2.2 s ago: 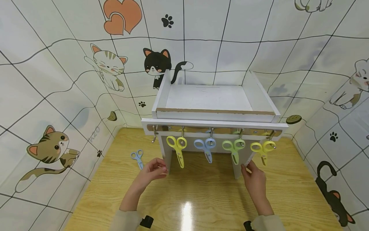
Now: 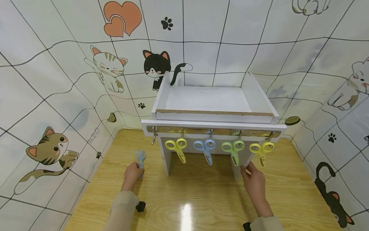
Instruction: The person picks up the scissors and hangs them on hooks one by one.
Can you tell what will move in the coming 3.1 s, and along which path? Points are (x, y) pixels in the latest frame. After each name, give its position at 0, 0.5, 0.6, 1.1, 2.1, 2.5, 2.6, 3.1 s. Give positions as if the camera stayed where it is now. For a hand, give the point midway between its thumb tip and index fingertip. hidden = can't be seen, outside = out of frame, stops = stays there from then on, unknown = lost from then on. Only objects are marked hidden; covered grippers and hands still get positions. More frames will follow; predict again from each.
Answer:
light blue scissors: (141, 161) (146, 158) (146, 154) (139, 135) (142, 148) (151, 150) (151, 150) (155, 147)
left hand: (144, 171) (150, 164) (150, 161) (147, 145) (151, 161) (158, 163) (159, 163) unknown

